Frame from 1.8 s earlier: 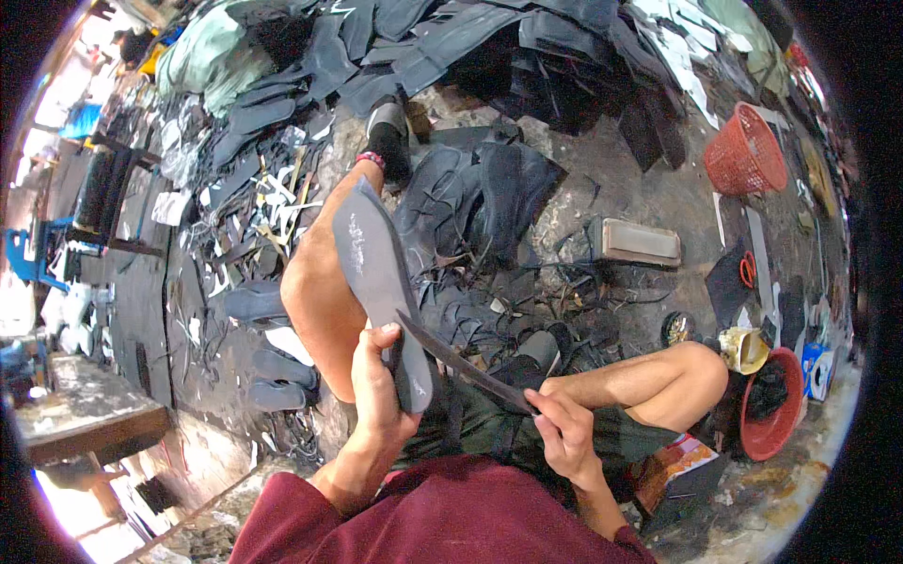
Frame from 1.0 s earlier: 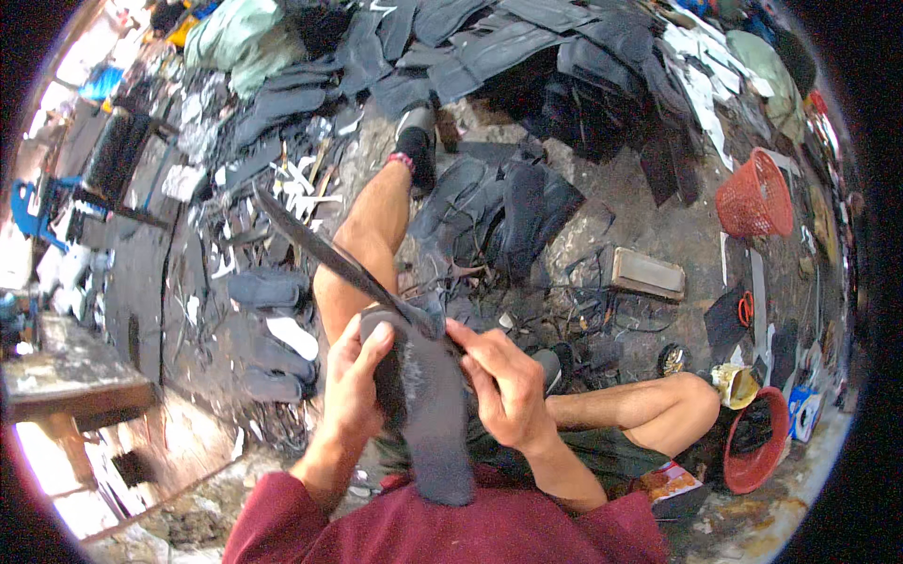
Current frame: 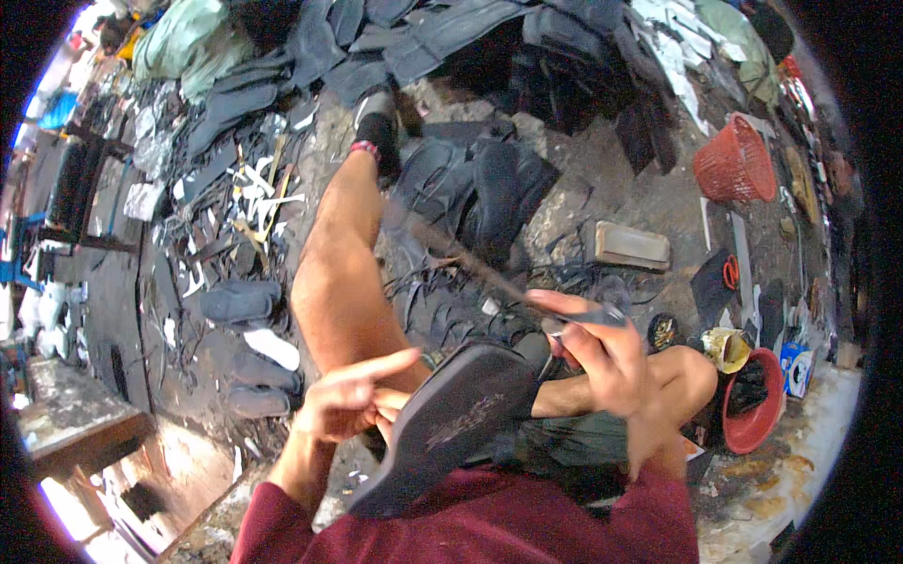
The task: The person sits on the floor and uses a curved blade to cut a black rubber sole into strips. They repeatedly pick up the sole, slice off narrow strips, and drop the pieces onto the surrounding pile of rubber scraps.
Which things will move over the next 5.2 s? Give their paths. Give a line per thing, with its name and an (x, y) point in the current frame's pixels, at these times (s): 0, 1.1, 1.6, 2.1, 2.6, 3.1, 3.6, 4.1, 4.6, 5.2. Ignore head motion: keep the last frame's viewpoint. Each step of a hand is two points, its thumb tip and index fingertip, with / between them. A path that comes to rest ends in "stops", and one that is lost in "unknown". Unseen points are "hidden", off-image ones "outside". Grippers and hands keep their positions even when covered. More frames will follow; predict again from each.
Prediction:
long curved knife with wooden handle: (487, 275) (506, 342) (427, 303) (584, 220) (604, 167) (595, 205) (508, 179) (576, 286) (508, 409) (419, 339)
black rubber sole with white scuff patch: (444, 423) (411, 305) (408, 316) (500, 369) (344, 306) (269, 452) stops
black rubber sole: (495, 195) (495, 195) (495, 195) (495, 195) (498, 187) (500, 181) (501, 176) (453, 361) (402, 421) (404, 423)
left hand: (365, 396)/(424, 351) (432, 283)/(437, 282) (445, 363)/(429, 332) (432, 286)/(391, 231) (394, 377)/(303, 340) (302, 449)/(292, 464) (278, 394)/(264, 390) (413, 318)/(416, 285) (359, 344)/(381, 340) (386, 364)/(395, 355)
right hand: (564, 332)/(534, 310) (548, 403)/(549, 375) (507, 363)/(494, 332) (513, 309)/(519, 279) (561, 218)/(544, 205) (568, 229)/(568, 232) (483, 228)/(520, 219) (559, 360)/(555, 347) (552, 444)/(547, 426) (510, 384)/(494, 360)

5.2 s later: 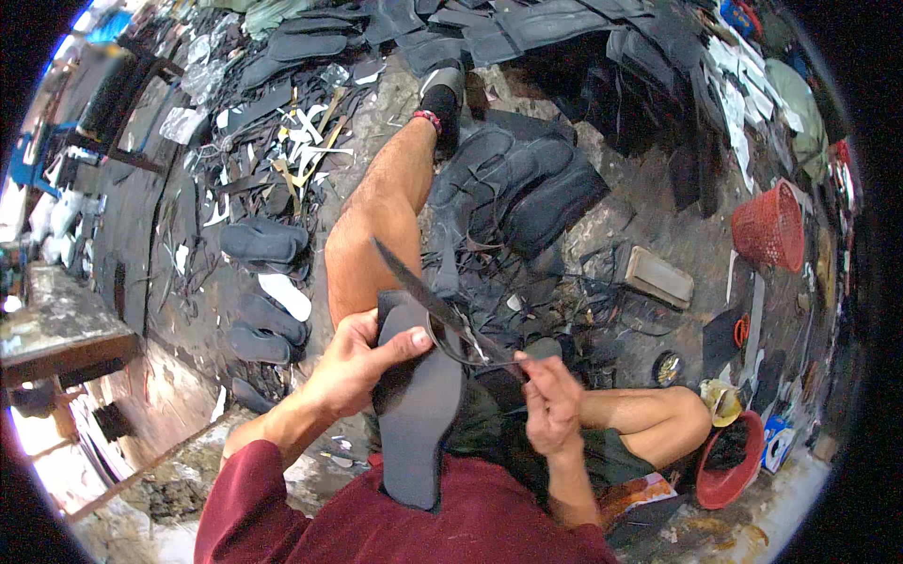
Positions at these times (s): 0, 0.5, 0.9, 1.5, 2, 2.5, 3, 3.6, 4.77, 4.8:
long curved knife with wooden handle: (451, 319) (382, 336) (587, 202) (655, 367) (536, 317) (514, 344) (437, 254) (454, 383) (595, 192) (635, 205)
black rubber sole: (418, 399) (425, 399) (429, 270) (367, 123) (464, 213) (436, 268) (426, 298) (407, 406) (406, 315) (447, 288)
left hand: (424, 336)/(432, 329) (451, 366)/(449, 346) (459, 375)/(470, 276) (479, 180)/(424, 155) (480, 221)/(470, 202) (442, 286)/(449, 273) (451, 361)/(441, 307) (389, 311)/(405, 312) (417, 409)/(450, 233) (425, 377)/(463, 212)
right hand: (528, 384)/(521, 356) (494, 336)/(462, 306) (587, 345)/(591, 301) (606, 431)/(605, 408) (546, 398)/(558, 373) (554, 410)/(560, 385) (485, 313)/(486, 283) (491, 416)/(496, 394) (593, 368)/(586, 318) (600, 370)/(598, 319)

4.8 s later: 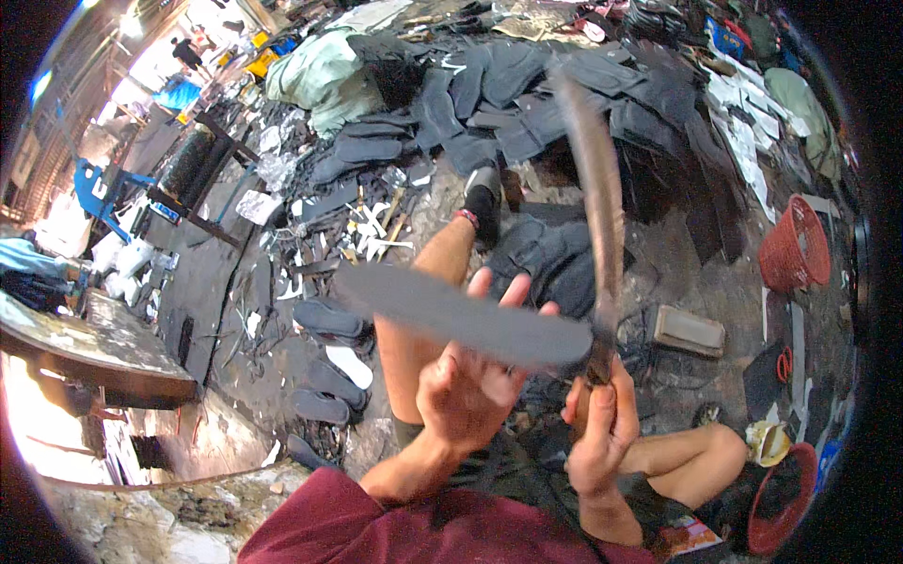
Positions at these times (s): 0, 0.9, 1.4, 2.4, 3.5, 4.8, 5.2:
long curved knife with wooden handle: (607, 254) (542, 413) (505, 409) (516, 247) (605, 236) (744, 343) (600, 392)
black rubber sole: (463, 319) (487, 334) (465, 339) (477, 367) (308, 461) (312, 455) (312, 455)
black rubber sole with white specks: hidden hidden hidden hidden hidden (598, 329) (477, 318)
black rubber sole: hidden hidden hidden hidden hidden (654, 326) (527, 268)
left hand: (443, 366)/(478, 276) (484, 359)/(495, 348) (462, 383)/(468, 364) (494, 419)/(489, 389) (328, 445)/(311, 442) (539, 345)/(520, 341) (485, 317)/(463, 298)
right hand: (597, 390)/(592, 350) (590, 463)/(590, 441) (560, 461)/(563, 432) (542, 309)/(537, 286) (573, 271)/(582, 269) (650, 398)/(666, 370) (604, 474)/(619, 442)

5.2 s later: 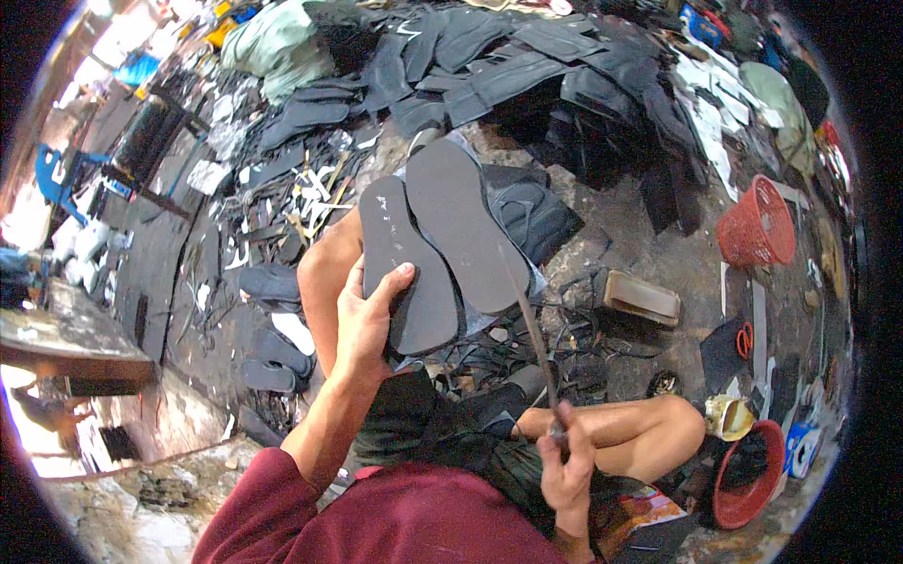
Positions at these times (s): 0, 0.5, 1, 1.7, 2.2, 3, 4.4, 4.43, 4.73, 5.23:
long curved knife with wooden handle: (540, 352) (475, 369) (414, 292) (480, 258) (440, 390) (467, 303) (404, 227) (404, 225) (361, 292) (393, 394)
black rubber sole with white specks: (406, 271) (402, 293) (397, 305) (410, 343) (355, 392) (357, 349) (408, 317) (410, 318) (383, 372) (397, 434)
black rubber sole: (466, 226) (473, 267) (468, 295) (529, 285) stops
left hand: (413, 268)/(394, 252) (411, 301)/(392, 279) (404, 326)/(382, 295) (408, 339)/(400, 298) (360, 309)/(379, 319) (333, 318)/(387, 313) (427, 384)/(429, 344) (429, 390)/(429, 346) (365, 330)/(376, 310) (411, 407)/(412, 383)
right hand: (549, 439)/(563, 406) (512, 431)/(511, 407) (481, 357)/(470, 341) (441, 400)/(475, 324) (484, 422)/(479, 399) (473, 316)/(454, 295) (452, 291)/(448, 260) (452, 286)/(448, 255) (438, 373)/(431, 329) (514, 435)/(492, 395)

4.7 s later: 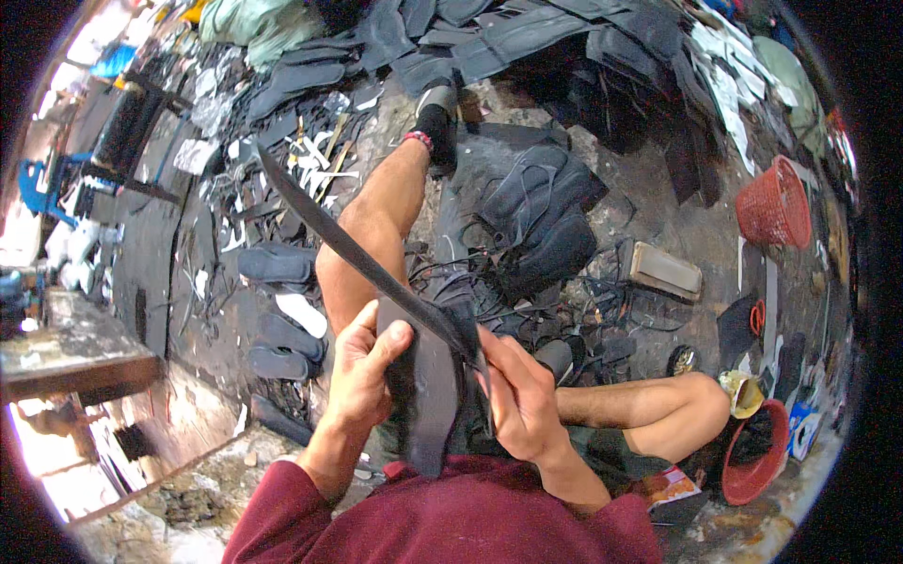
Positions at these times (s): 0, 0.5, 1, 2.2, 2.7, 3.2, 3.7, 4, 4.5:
long curved knife with wooden handle: (388, 286) (434, 405) (576, 393) (629, 249) (630, 182) (630, 232) (643, 192) (716, 218) (517, 415)
black rubber sole with white specks: (426, 388) (445, 450) (463, 445) (473, 384) (487, 273) (282, 410) (272, 415) stops
black rubber sole: (550, 257) (550, 257) (550, 257) (550, 257) (550, 257) (550, 257) (558, 250) (549, 280) (427, 391)
left hand: (399, 337)/(406, 305) (462, 428)/(458, 394) (446, 387)/(473, 367) (489, 356)/(471, 344) (472, 376)/(398, 305) (306, 425)/(285, 431) (313, 341)/(274, 327) (547, 302)/(521, 244) (399, 317)/(421, 310)
right hand: (482, 375)/(475, 328) (563, 438)/(547, 403) (581, 404)/(567, 369) (570, 351)/(572, 312) (554, 252)/(556, 230) (602, 235)/(609, 231) (583, 237)/(604, 238) (619, 317)/(625, 301) (561, 453)/(560, 432)

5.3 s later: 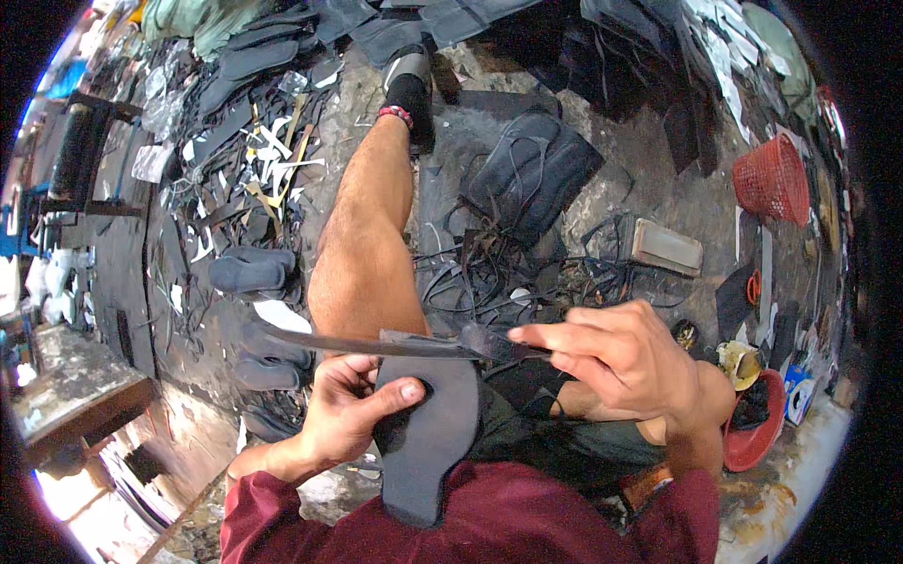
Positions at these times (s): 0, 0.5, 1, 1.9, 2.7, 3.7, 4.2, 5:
long curved knife with wooden handle: (423, 350) (479, 290) (557, 366) (376, 271) (472, 414) (522, 386) (431, 260) (688, 209)
black rubber sole: (427, 423) (416, 391) (452, 272) (448, 397) (468, 464) (424, 290) (426, 303) (270, 418)
left hand: (412, 387)/(419, 361) (389, 448)/(421, 337) (474, 300)/(481, 283) (443, 369)/(445, 332) (513, 453)/(518, 427) (469, 359)/(469, 340) (469, 394)/(468, 346) (296, 414)/(273, 427)
right hand: (556, 359)/(522, 335) (585, 372)/(566, 330) (591, 437)/(598, 412) (500, 355)/(486, 312) (585, 436)/(576, 413) (577, 438)/(582, 414) (496, 334)/(499, 296) (678, 263)/(660, 258)

